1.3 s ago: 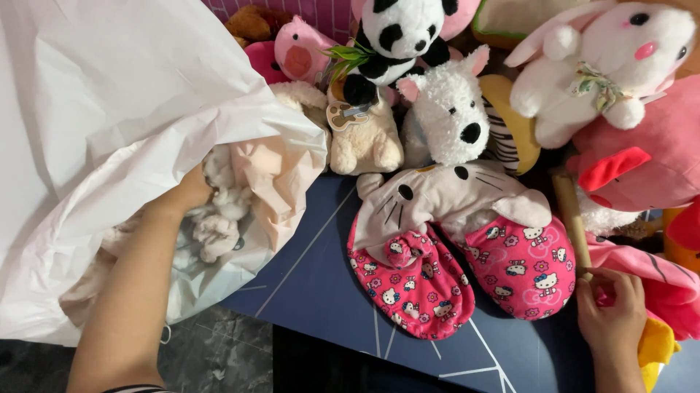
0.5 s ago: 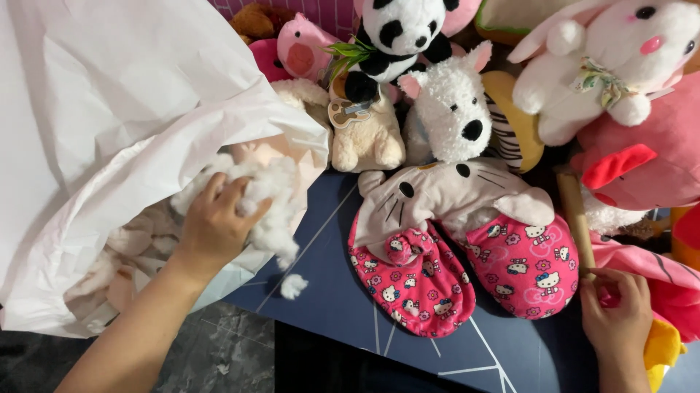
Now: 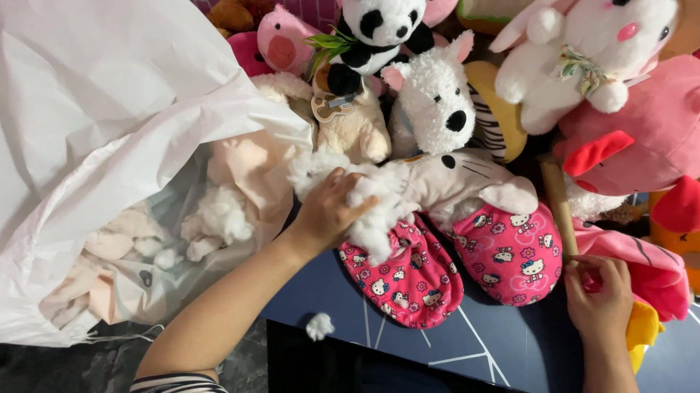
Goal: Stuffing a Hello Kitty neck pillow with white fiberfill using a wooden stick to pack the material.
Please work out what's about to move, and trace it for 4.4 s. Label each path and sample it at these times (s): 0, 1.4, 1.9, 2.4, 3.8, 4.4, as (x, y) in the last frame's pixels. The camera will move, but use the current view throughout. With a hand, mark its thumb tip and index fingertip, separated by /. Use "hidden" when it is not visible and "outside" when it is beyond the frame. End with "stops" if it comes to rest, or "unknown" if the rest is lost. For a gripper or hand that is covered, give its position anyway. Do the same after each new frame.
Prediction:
panda plush: (374, 33) (374, 33) (374, 33) (374, 33) (374, 33) (374, 227)
large white fiberfill clump: (355, 196) (332, 197) (340, 184) (338, 189) (356, 189) (356, 189)
left hand: (352, 194)/(375, 197) (339, 320)/(332, 321) (345, 199)/(353, 166) (323, 195)/(324, 182) (291, 210)/(282, 181) (327, 232)/(323, 216)
right hand: (573, 267)/(579, 260) (572, 268)/(578, 260) (572, 267)/(577, 260) (571, 268)/(577, 261) (588, 269)/(592, 265) (440, 283)/(442, 233)

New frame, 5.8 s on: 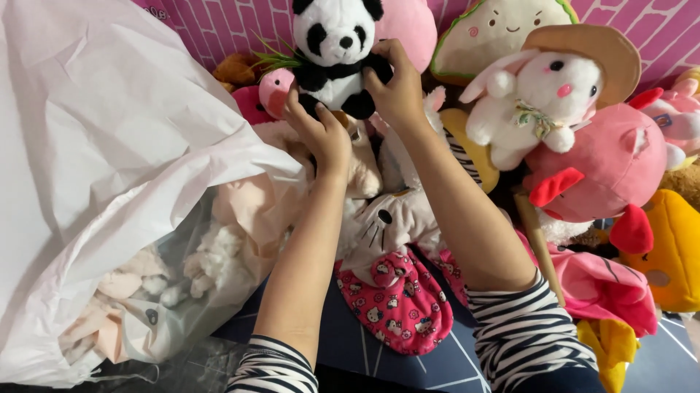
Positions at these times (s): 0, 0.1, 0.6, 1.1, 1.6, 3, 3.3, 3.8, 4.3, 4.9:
panda plush: (335, 60) (339, 56) (360, 69) (365, 73) (363, 75) (363, 94) stops
medium white fiberfill clump: (217, 258) (217, 258) (217, 258) (217, 258) (217, 258) (217, 258) (217, 258) (217, 258) (218, 250) (188, 258)
left hand: (315, 108)/(295, 83) (319, 102)/(300, 81) (339, 107)/(323, 90) (348, 93)/(337, 87) (344, 92)/(331, 88) (338, 175)/(330, 153) (343, 174)/(341, 152) (357, 249)/(358, 243) (245, 256)/(226, 226) (188, 262)/(184, 248)
right hand: (371, 71)/(373, 56) (373, 67)/(377, 54) (390, 80)/(392, 73) (400, 73)/(402, 58) (396, 84)/(402, 88) (357, 170)/(352, 152) (357, 169)/(351, 154) (399, 245)/(391, 233) (474, 270)/(471, 267) (484, 271)/(482, 276)

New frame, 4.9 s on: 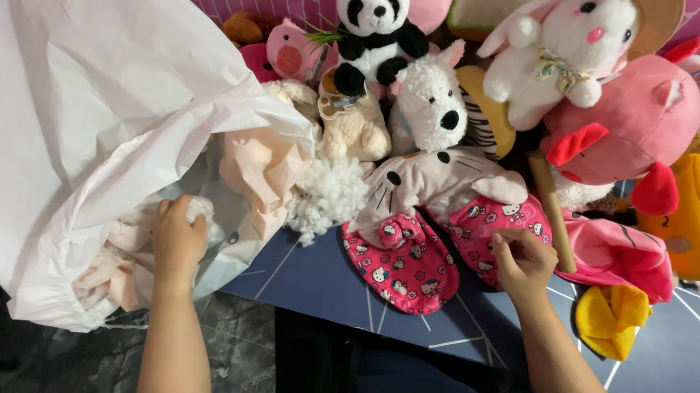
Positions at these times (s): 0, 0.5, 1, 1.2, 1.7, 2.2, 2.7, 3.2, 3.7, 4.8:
Hello Kitty neck pillow: (440, 205) (440, 205) (440, 205) (447, 188) (447, 209) (439, 229) (439, 229) (439, 229) (439, 229) (450, 218)
large white fiberfill clump: (326, 196) (326, 196) (347, 179) (347, 174) (344, 180) (345, 177) (334, 183) stops
medium white fiberfill clump: (197, 216) (307, 191) hidden hidden hidden hidden hidden hidden hidden hidden
pinch of white fiberfill: hidden hidden hidden hidden hidden hidden hidden (361, 165) (456, 193) (438, 235)
left hand: (197, 217)/(192, 204) (307, 198)/(311, 183) (368, 189)/(365, 171) (358, 181)/(365, 170) (355, 188)/(354, 173) (342, 195)/(341, 189) (330, 206)/(326, 198) (332, 207)/(328, 197) (333, 206)/(331, 194) (397, 225)/(391, 226)
right hand: (495, 231)/(493, 236) (498, 232)/(497, 237) (401, 275)/(400, 252) (410, 286)/(404, 270) (436, 280)/(434, 275) (417, 207)/(419, 207) (367, 186)/(357, 155) (368, 179)/(366, 180) (474, 208)/(471, 203) (450, 245)/(447, 237)

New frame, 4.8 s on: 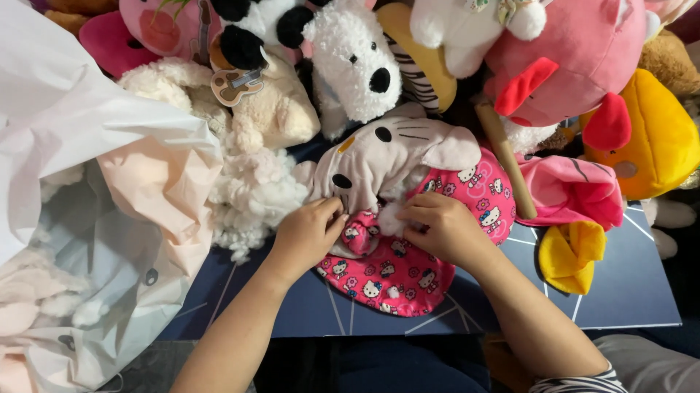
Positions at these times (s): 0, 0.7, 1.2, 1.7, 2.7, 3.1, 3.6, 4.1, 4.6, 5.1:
large white fiberfill clump: (256, 199) (256, 199) (256, 199) (256, 199) (256, 199) (256, 199) (256, 199) (256, 199) (242, 202) (241, 187)
left hand: (344, 219)/(338, 221) (344, 226)/(347, 224) (347, 224)/(343, 230) (344, 221)/(338, 227) (350, 228)/(343, 236) (346, 220)/(340, 231) (347, 222)/(341, 231) (277, 244)/(249, 222) (231, 216)/(201, 192) (230, 242)/(230, 191)
right hand: (406, 226)/(401, 218) (366, 216)/(368, 216) (366, 215)/(362, 207) (372, 208)/(370, 177) (363, 209)/(370, 205) (361, 217)/(356, 207) (360, 224)/(348, 220) (346, 199)/(345, 193) (222, 196)/(233, 166) (233, 233)/(237, 180)

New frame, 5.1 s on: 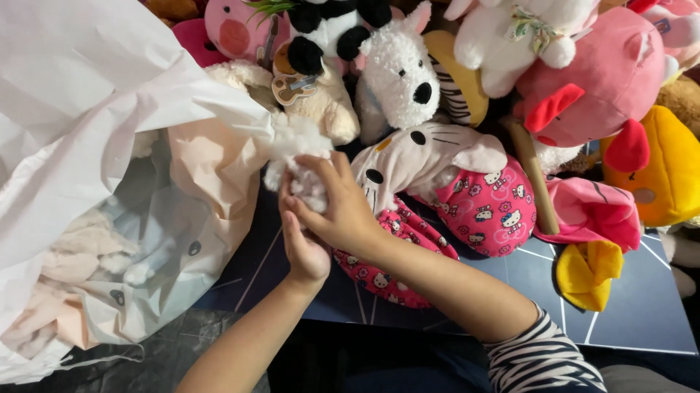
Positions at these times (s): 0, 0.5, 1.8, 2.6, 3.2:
Hello Kitty neck pillow: (427, 196) (427, 196) (400, 198) (397, 194) (404, 171)
large white fiberfill clump: (300, 166) (419, 161) (426, 198) (426, 195) (419, 208)
left hand: (286, 211)/(287, 169) (417, 211)/(425, 182) (386, 282)/(394, 253) (410, 226)/(411, 215) (377, 222)/(387, 207)
right hand: (289, 204)/(297, 160) (422, 202)/(424, 184) (427, 231)/(429, 219) (403, 198)/(403, 161) (402, 194)/(409, 196)

